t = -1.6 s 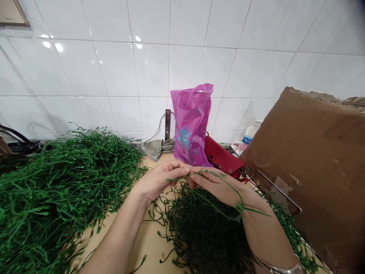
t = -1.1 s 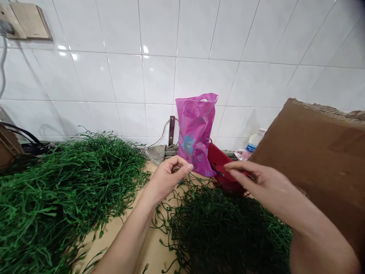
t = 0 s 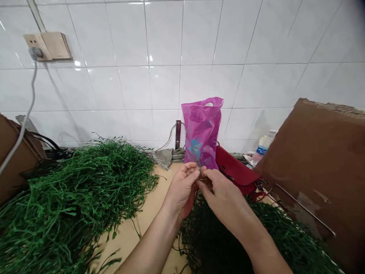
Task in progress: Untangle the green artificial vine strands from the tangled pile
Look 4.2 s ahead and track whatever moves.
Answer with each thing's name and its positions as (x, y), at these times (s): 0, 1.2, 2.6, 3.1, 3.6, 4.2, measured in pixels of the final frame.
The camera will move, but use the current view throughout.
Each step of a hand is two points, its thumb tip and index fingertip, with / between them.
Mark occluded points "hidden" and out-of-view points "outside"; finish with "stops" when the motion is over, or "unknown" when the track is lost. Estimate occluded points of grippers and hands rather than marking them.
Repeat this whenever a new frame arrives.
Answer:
green artificial vine strand: (199, 170) (178, 150) hidden hidden hidden hidden
left hand: (207, 169)/(196, 166) (197, 156)/(205, 171) unknown
right hand: (199, 179)/(196, 178) (228, 212)/(222, 207) (186, 273)/outside outside unknown

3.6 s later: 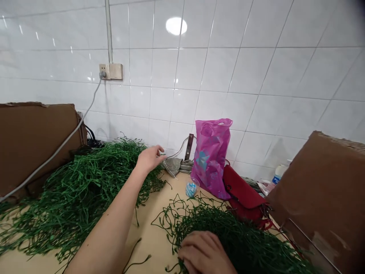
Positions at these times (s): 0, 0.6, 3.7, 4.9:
green artificial vine sprig: hidden hidden (197, 190) (156, 145)
left hand: (165, 159)/(163, 155) (159, 149)/(159, 151) (187, 194)/(186, 191) (165, 155)/(157, 143)

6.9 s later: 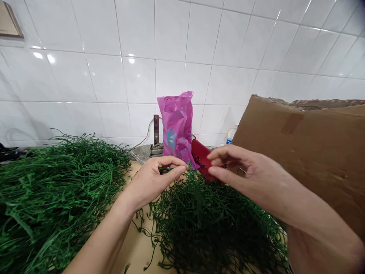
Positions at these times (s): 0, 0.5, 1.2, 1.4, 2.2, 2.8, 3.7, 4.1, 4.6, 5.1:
small tangle of green vine strands: (193, 186) (188, 182) (162, 192) (157, 198) (154, 204) (158, 206) (156, 207) (156, 216) (164, 231) (155, 193)
left hand: (188, 168)/(188, 173) (178, 168)/(179, 175) (184, 171)/(176, 176) (184, 168)/(174, 176) (174, 170)/(171, 178) (177, 172)/(174, 181) (183, 173)/(182, 182) (184, 180)/(179, 191) (182, 203)/(176, 211) (173, 167)/(171, 175)
right hand: (207, 169)/(207, 161) (198, 158)/(203, 166) (180, 165)/(183, 155) (177, 173)/(179, 177) (188, 158)/(181, 157) (182, 172)/(179, 174) (178, 174)/(173, 167) (187, 179)/(180, 183) (195, 202)/(193, 201) (186, 171)/(180, 180)

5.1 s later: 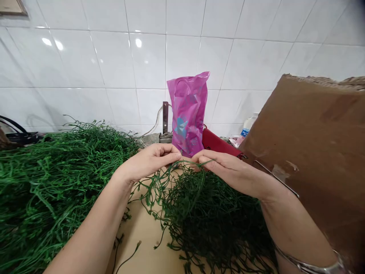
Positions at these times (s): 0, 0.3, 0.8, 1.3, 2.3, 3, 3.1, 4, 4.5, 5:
small tangle of green vine strands: (165, 181) (165, 179) (159, 179) (212, 159) (202, 173) (176, 182) (167, 191) (153, 219) (153, 214) (154, 219)
left hand: (185, 155)/(183, 164) (181, 150)/(175, 160) (175, 158)/(170, 163) (171, 157)/(166, 161) (188, 151)/(177, 146) (169, 174)/(168, 180) (161, 182)/(161, 187) (147, 204)/(144, 206) (149, 223)/(145, 215) unknown
right hand: (200, 160)/(191, 169) (195, 174)/(186, 169) (201, 168)/(210, 174) (222, 154)/(229, 165) (195, 156)/(198, 163) (206, 153)/(204, 158) (204, 155)/(202, 158) (149, 273)/(148, 256) (164, 264)/(165, 260) (172, 234)/(172, 231)

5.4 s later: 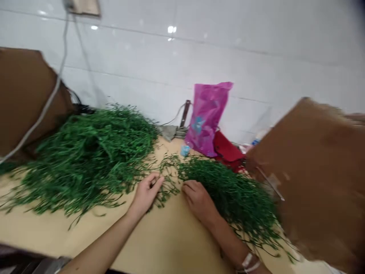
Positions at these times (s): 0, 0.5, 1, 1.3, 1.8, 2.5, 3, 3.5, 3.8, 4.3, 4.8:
small tangle of green vine strands: (167, 183) (160, 178) (162, 182) (160, 179) (161, 189) (159, 190) (162, 191) (160, 192) (161, 192) (160, 196) (161, 198)
left hand: (164, 178)/(161, 183) (162, 181)/(159, 176) (157, 182)/(155, 180) (159, 174)/(159, 176) (164, 184)/(164, 185) (163, 185)/(163, 185) (162, 182)/(163, 186) (161, 181)/(159, 185) (161, 181)/(160, 186) (165, 181)/(159, 188) (167, 186)/(160, 189)
right hand: (185, 190)/(179, 193) (177, 201)/(177, 201) (193, 206)/(188, 202) (178, 173)/(174, 169) (169, 182)/(167, 184) (169, 190)/(168, 192) (171, 185)/(168, 187) (168, 186)/(166, 186) (171, 189)/(167, 188) (169, 191)/(168, 190) (173, 188)/(168, 190)

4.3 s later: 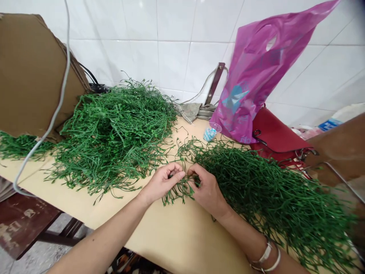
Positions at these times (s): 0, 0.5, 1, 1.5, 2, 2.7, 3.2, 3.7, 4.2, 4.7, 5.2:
small tangle of green vine strands: (181, 186) (183, 188) (179, 181) (183, 176) (179, 181) (187, 181) (178, 177) (175, 175) (181, 178) (180, 185) (180, 189)
left hand: (188, 172)/(180, 177) (189, 177)/(181, 179) (181, 165)/(174, 173) (183, 168)/(176, 175) (181, 170)/(176, 176) (187, 172)/(182, 179) (181, 167)/(177, 171) (177, 162)/(174, 166) (180, 172)/(178, 174) (183, 173)/(177, 179) (183, 178)/(174, 182)
right hand: (192, 181)/(190, 180) (196, 178)/(191, 180) (193, 181)/(185, 177) (237, 198)/(220, 192) (214, 195)/(206, 188) (223, 233)/(214, 206) unknown

